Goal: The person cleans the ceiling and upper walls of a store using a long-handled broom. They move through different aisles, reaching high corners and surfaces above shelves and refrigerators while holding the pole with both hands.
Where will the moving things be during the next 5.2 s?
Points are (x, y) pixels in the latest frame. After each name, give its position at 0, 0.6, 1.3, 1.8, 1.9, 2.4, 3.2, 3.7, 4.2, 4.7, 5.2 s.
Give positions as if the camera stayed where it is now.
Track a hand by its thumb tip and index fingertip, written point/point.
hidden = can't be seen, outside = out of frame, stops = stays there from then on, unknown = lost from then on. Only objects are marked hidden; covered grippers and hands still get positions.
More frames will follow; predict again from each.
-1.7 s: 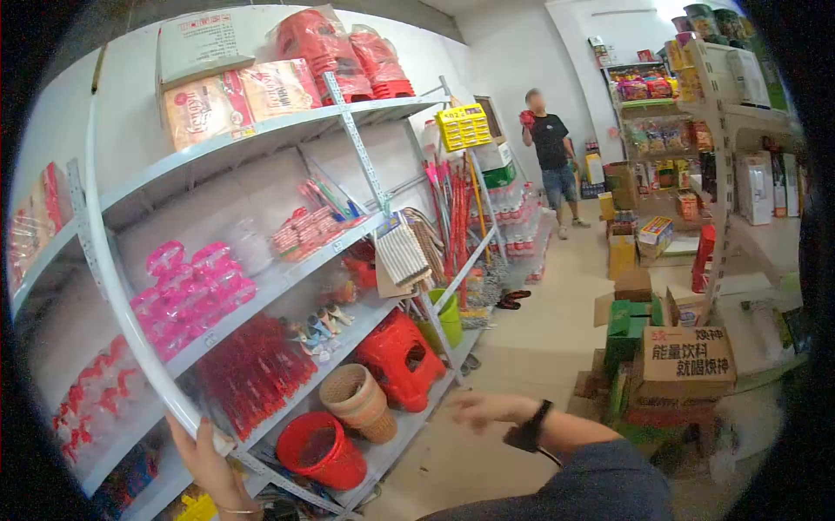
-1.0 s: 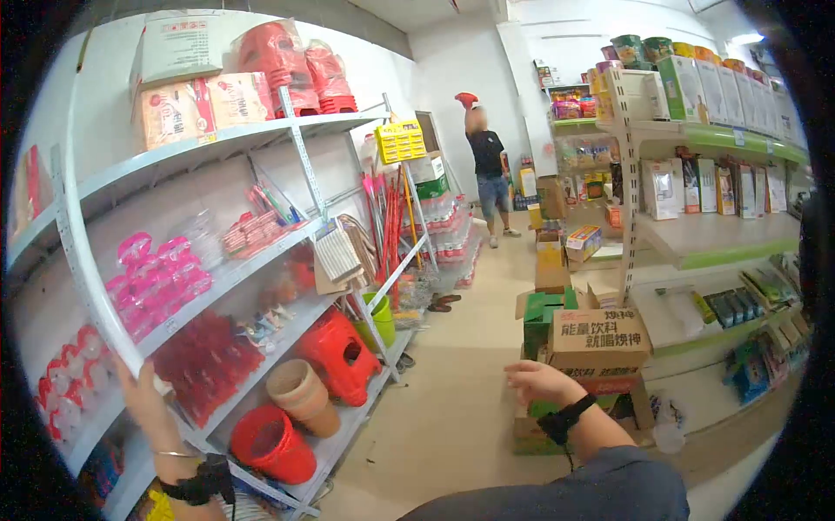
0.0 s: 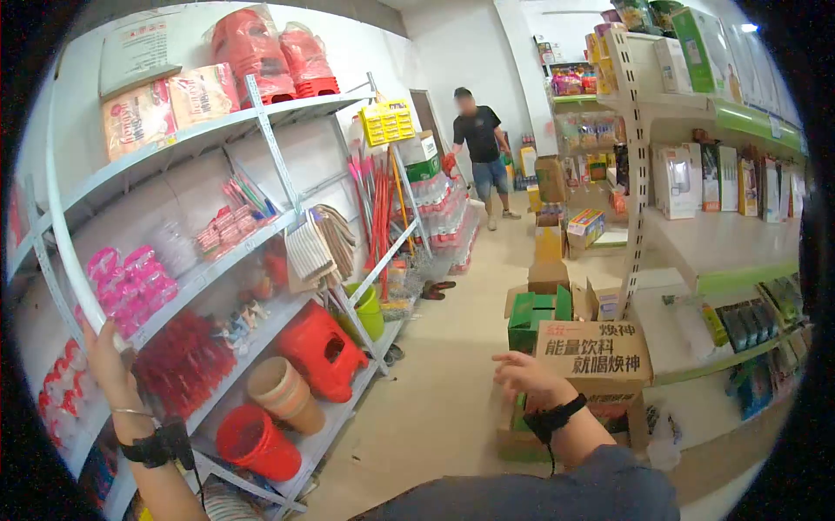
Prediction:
long-handled broom with white pole: (55, 202) (52, 198) (27, 213) (32, 203) (32, 208) (36, 201) (38, 201) (35, 205) hidden hidden hidden
left hand: (108, 321)/(93, 305) (106, 322)/(90, 306) (121, 367)/(93, 348) (130, 396)/(112, 380) (129, 396)/(108, 379) (129, 392)/(107, 373) (124, 388)/(99, 369) (129, 399)/(106, 379) (141, 429)/(108, 409) (151, 500)/(111, 475) outside/(120, 505)
right hand: (501, 371)/(496, 360) (483, 300)/(486, 270) unknown

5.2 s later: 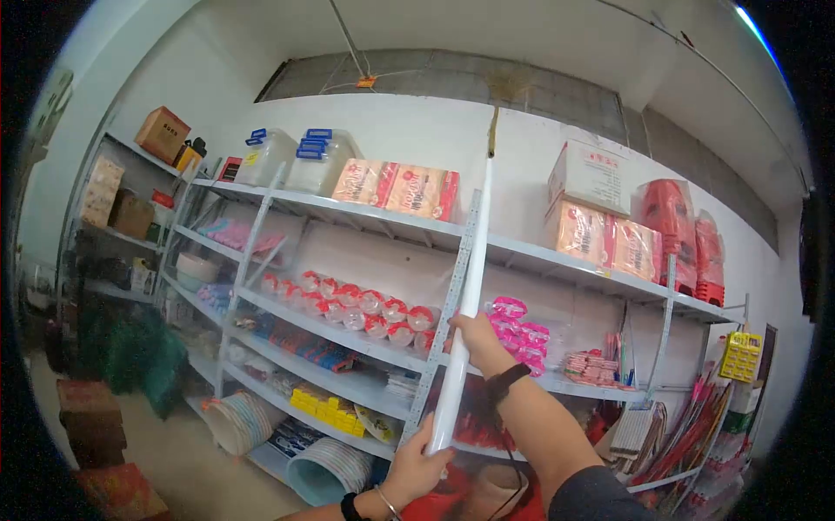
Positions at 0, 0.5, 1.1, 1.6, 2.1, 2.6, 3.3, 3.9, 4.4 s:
long-handled broom with white pole: (479, 254) (446, 246) (402, 243) (409, 248) (473, 246) (487, 234) (382, 214) (359, 214) (335, 222)
left hand: (452, 452)/(433, 416) (439, 431)/(423, 397) (384, 437)/(360, 396) (379, 449)/(361, 411) (426, 428)/(416, 388) (465, 402)/(462, 392) (372, 347)/(370, 331) (340, 310)/(341, 297) (304, 327)/(304, 311)
right hand: (451, 319)/(454, 318) (427, 305)/(433, 306) (372, 307)/(375, 306) (378, 320)/(383, 319) (445, 300)/(446, 302) (470, 276)/(472, 280) (374, 244)/(377, 246) (355, 228)/(358, 231) (334, 232)/(336, 234)

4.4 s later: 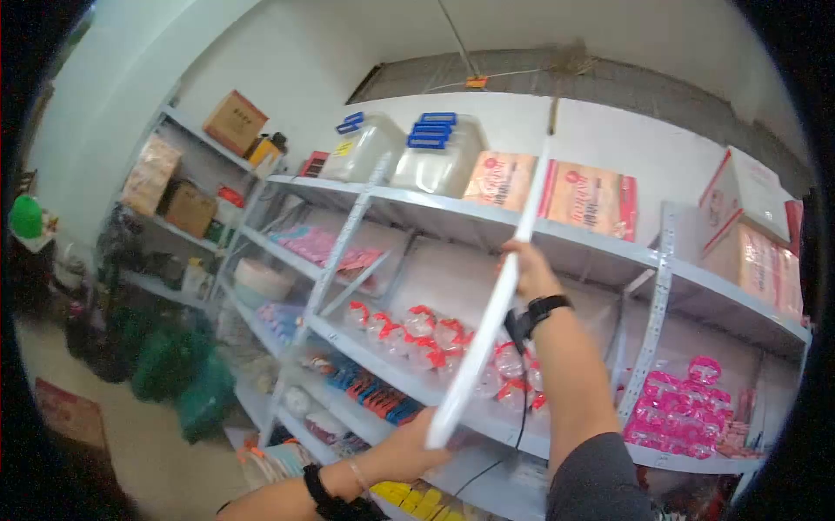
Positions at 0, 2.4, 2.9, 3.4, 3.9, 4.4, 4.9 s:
long-handled broom with white pole: (528, 219) hidden (240, 203) (270, 199) (261, 182) (245, 160) (242, 167)

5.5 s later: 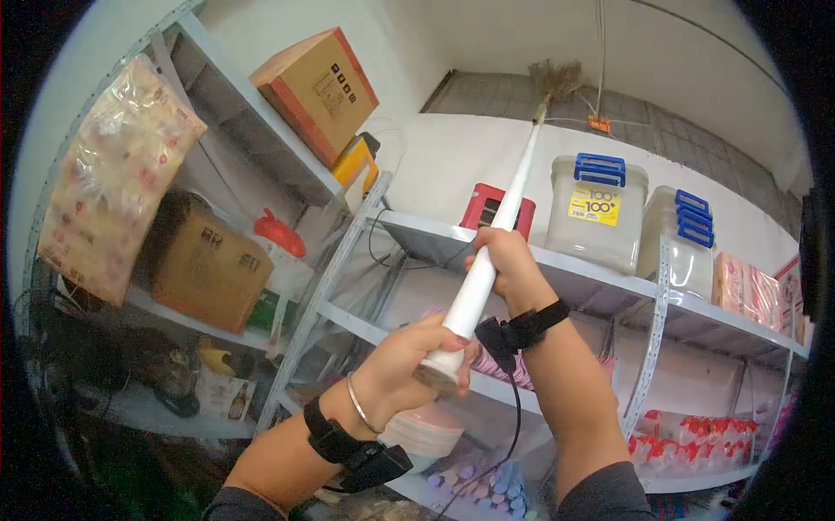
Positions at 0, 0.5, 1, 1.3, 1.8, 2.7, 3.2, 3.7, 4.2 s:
long-handled broom with white pole: (514, 193) (425, 176) (374, 181) (387, 189) (457, 227) (502, 184) (466, 151) (447, 146) (525, 48)
left hand: (460, 341)/(477, 316) (414, 281)/(420, 271) (343, 314)/(349, 293) (336, 389)/(343, 357) (333, 489)/(345, 444) (466, 428)/(459, 391) (434, 386)/(419, 332) (437, 475)/(384, 413) (480, 491)/(437, 416)
right hand: (478, 238)/(484, 239) (414, 214)/(420, 217) (357, 229)/(360, 233) (356, 274)/(362, 275) (365, 366)/(387, 352) (454, 291)/(460, 287) (416, 239)/(414, 237) (398, 295)/(391, 283) (421, 205)/(418, 212)

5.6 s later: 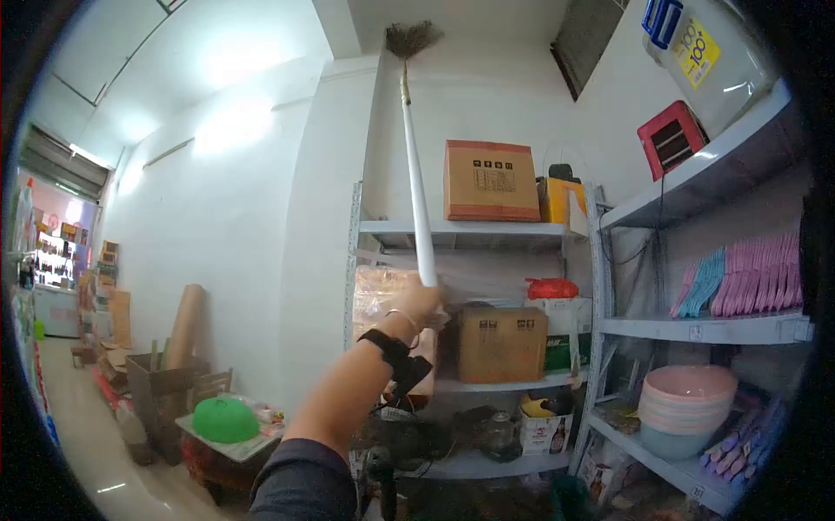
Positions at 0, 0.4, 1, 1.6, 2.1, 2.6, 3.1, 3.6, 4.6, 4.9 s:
long-handled broom with white pole: (414, 163) (419, 176) (377, 177) (312, 209) (344, 206) (426, 203) (522, 221) (550, 226) (514, 248) (503, 258)
left hand: (447, 300)/(436, 284) (443, 346)/(428, 319) (394, 305)/(383, 289) (304, 320)/(300, 300) (346, 321)/(340, 297) (455, 325)/(441, 308) (560, 336)/(541, 320) (560, 326)/(546, 309) (488, 392)/(482, 366) (464, 428)/(464, 400)
right hand: outside/(652, 514) outside (532, 417)/(529, 383) (307, 220)/(312, 227) (342, 217)/(346, 218) (420, 217)/(422, 217) (513, 237)/(513, 237) (539, 234)/(537, 235) (509, 247)/(511, 247) (500, 277)/(503, 279)

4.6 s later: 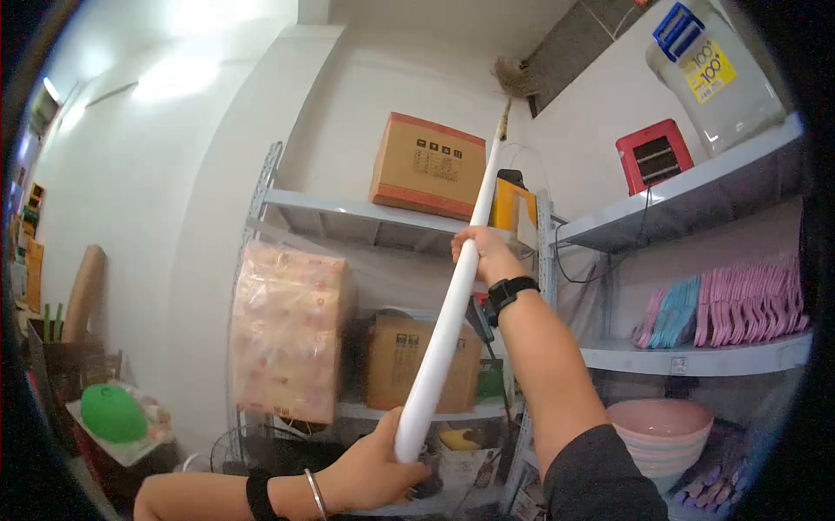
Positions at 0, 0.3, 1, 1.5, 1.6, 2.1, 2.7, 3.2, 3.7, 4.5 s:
long-handled broom with white pole: (476, 228) (458, 241) (490, 235) (611, 206) (607, 208) (564, 241) (535, 283) (531, 274) (571, 242) (465, 299)
left hand: (424, 468)/(411, 417) (381, 517)/(378, 465) outside outside outside unknown
right hand: (459, 233)/(460, 236) (442, 275)/(446, 278) (481, 304)/(492, 305) (575, 271)/(576, 276) (570, 271)/(570, 275) (527, 294)/(529, 297) (503, 368)/(510, 368) (490, 401)/(514, 396) (534, 393)/(552, 387) (441, 369)/(449, 374)

